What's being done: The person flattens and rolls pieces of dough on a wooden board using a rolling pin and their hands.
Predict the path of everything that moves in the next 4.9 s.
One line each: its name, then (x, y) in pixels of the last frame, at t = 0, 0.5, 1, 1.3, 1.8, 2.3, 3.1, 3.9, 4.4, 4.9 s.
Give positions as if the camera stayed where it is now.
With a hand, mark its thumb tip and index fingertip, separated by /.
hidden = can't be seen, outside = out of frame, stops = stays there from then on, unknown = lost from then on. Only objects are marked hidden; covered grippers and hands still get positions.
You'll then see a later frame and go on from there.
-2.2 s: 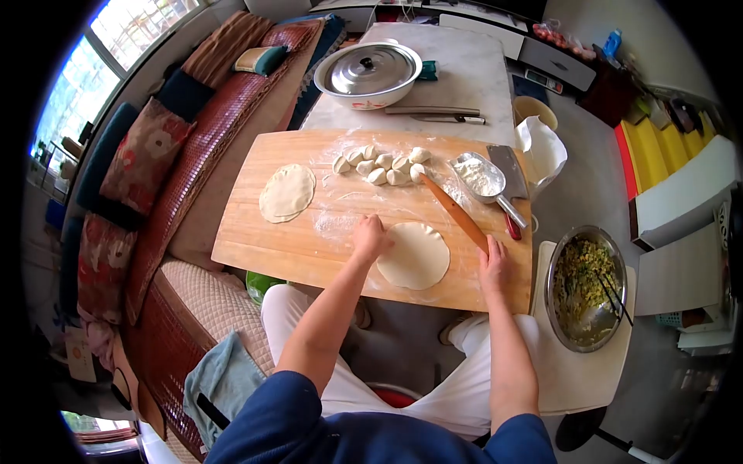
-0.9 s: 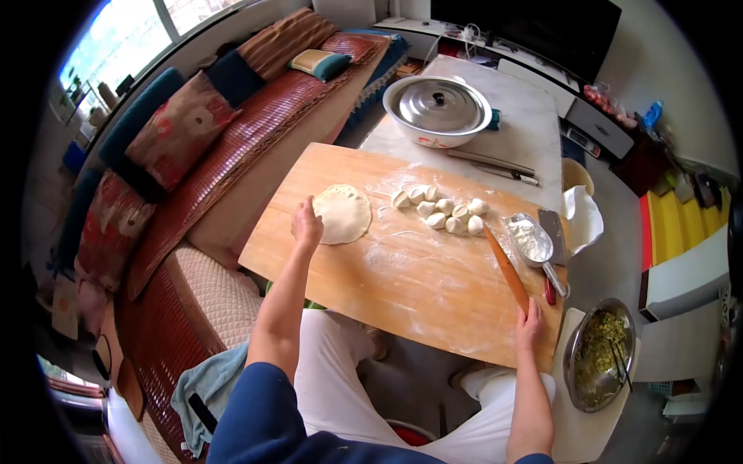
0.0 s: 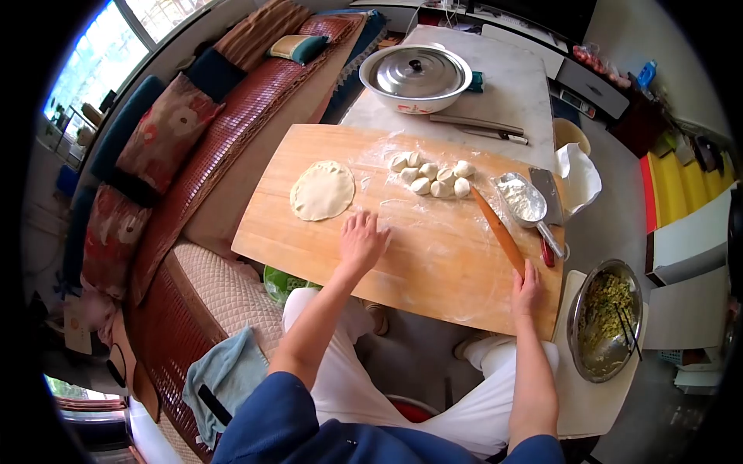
piece of white dough: (383, 168) (383, 168) (375, 225) (391, 235) (417, 253) (444, 270) (446, 286) (398, 232) hidden hidden
left hand: (389, 234)/(378, 214) (374, 218)/(364, 201) (370, 217)/(366, 203) (437, 228)/(430, 208) (469, 257)/(466, 230) (463, 250)/(458, 223) (447, 287)/(442, 271) (413, 238)/(405, 220) (446, 243)/(441, 217) (424, 247)/(423, 223)

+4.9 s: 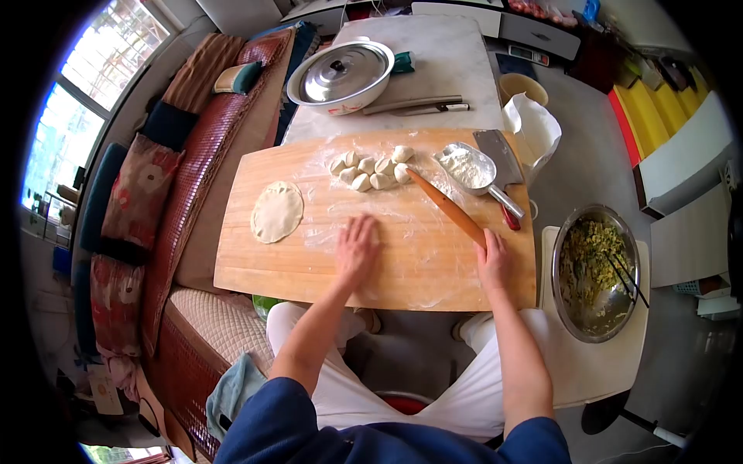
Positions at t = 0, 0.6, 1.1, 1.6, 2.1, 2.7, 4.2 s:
wooden rolling pin: (449, 208) (449, 214) (423, 241) (427, 250) (426, 266) (416, 264) (467, 195)
left hand: (376, 242)/(369, 219) (431, 266)/(423, 235) (402, 243)/(384, 211) (404, 267)/(384, 231) (403, 296)/(389, 256) (392, 283)/(377, 248) (385, 232)/(388, 220)
right hand: (477, 243)/(485, 229) (477, 248)/(485, 231) (458, 247)/(456, 230) (463, 254)/(458, 241) (463, 265)/(459, 252) (453, 270)/(452, 251) (493, 236)/(494, 234)

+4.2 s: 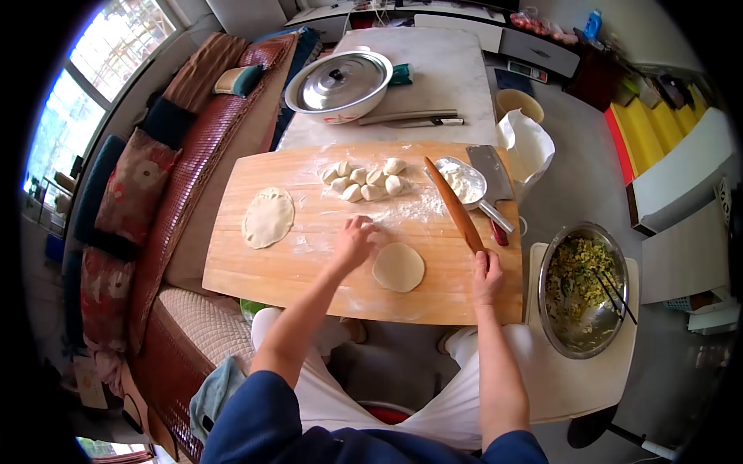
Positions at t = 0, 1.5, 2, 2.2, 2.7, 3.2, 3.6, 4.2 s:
wooden rolling pin: (456, 210) (450, 213) (431, 238) (401, 283) (430, 227) stops
left hand: (373, 243)/(377, 231) (413, 253)/(412, 228) (391, 271)/(385, 239) (370, 297)/(362, 265) (384, 261)/(377, 239) (398, 274)/(399, 260) (420, 260)/(414, 232) (386, 249)/(384, 241)
right hand: (480, 251)/(482, 249) (474, 251)/(478, 250) (459, 265)/(469, 256) (435, 291)/(440, 276) (456, 259)/(466, 247) stops

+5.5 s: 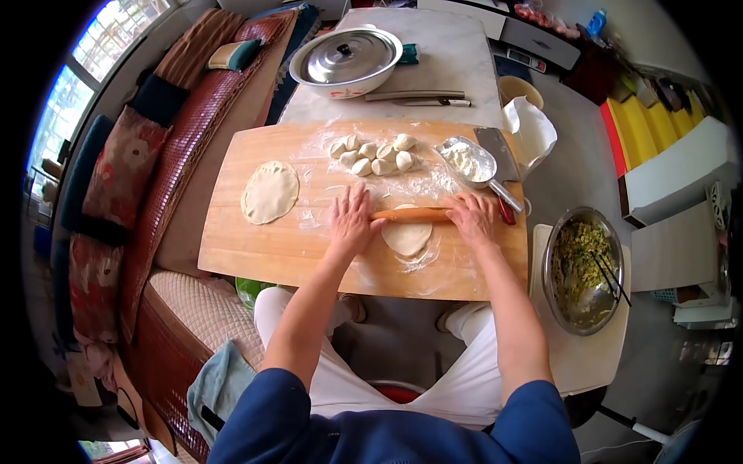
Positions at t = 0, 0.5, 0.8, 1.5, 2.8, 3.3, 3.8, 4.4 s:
wooden rolling pin: (411, 215) (413, 216) (411, 235) (418, 240) (407, 212) (410, 220) (412, 221) (409, 245)
left hand: (385, 225)/(369, 191) (389, 229)/(372, 195) (387, 255)/(371, 218) (392, 267)/(378, 228) (379, 210)/(355, 183) (387, 227)/(365, 192) (383, 228)/(365, 195) (386, 264)/(371, 226)
right hand: (446, 217)/(449, 203) (447, 219)/(449, 206) (447, 233)/(445, 220) (456, 241)/(455, 228) (442, 213)/(441, 199) (446, 222)/(443, 207) (449, 226)/(447, 211) (444, 243)/(442, 227)

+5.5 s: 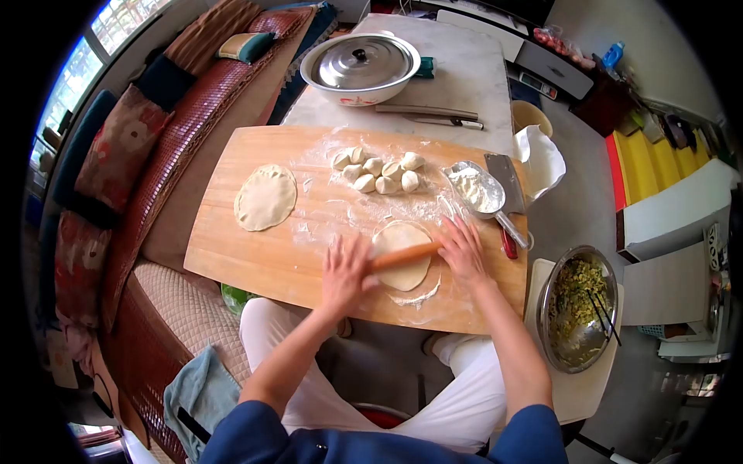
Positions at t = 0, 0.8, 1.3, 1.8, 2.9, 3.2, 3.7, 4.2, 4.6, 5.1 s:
wooden rolling pin: (404, 255) (420, 265) (415, 256) (410, 252) (450, 228) (410, 268) (415, 269) (413, 247) (450, 234) (405, 269)
piece of white dough: (402, 255) (402, 255) (402, 255) (402, 255) (395, 250) (382, 250) (382, 250) (382, 250) (379, 248) (376, 256)
left hand: (375, 277)/(367, 242) (379, 288)/(380, 250) (386, 285)/(381, 243) (383, 278)/(371, 236) (415, 263)/(416, 224) (367, 292)/(364, 254) (382, 311)/(382, 264) (384, 265)/(376, 227) (396, 251)/(383, 220) (373, 286)/(368, 249)
right hand: (441, 251)/(437, 231) (460, 286)/(460, 268) (450, 261)/(447, 245) (447, 259)/(444, 241) (475, 266)/(485, 255) (449, 285)/(455, 272) (450, 271)/(450, 255) (443, 257)/(444, 236) (475, 274)/(482, 262) (443, 273)/(443, 259)

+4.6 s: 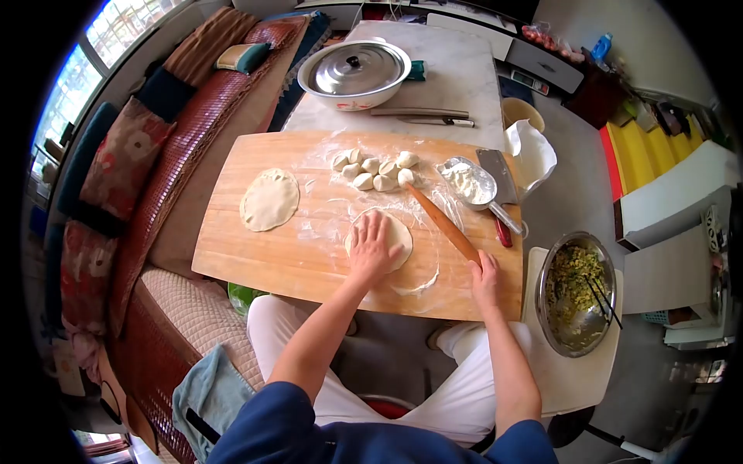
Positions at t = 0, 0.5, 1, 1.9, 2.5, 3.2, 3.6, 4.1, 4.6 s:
wooden rolling pin: (446, 225) (404, 260) (404, 257) (442, 229) (405, 228) (425, 211) (409, 252) (409, 246) (436, 229)
left hand: (395, 244)/(381, 215) (375, 277)/(368, 242) (375, 284)/(370, 247) (390, 259)/(387, 222) (378, 232)/(368, 199) (393, 245)/(381, 216) (372, 281)/(366, 241) (379, 272)/(367, 231) (390, 259)/(398, 230)
right hand: (471, 263)/(478, 250) (440, 262)/(440, 248) (437, 259)/(433, 242) (469, 263)/(476, 248) (440, 238)/(436, 223) (454, 240)/(460, 227) (447, 261)/(446, 244) (447, 257)/(445, 235) (465, 256)/(469, 244)

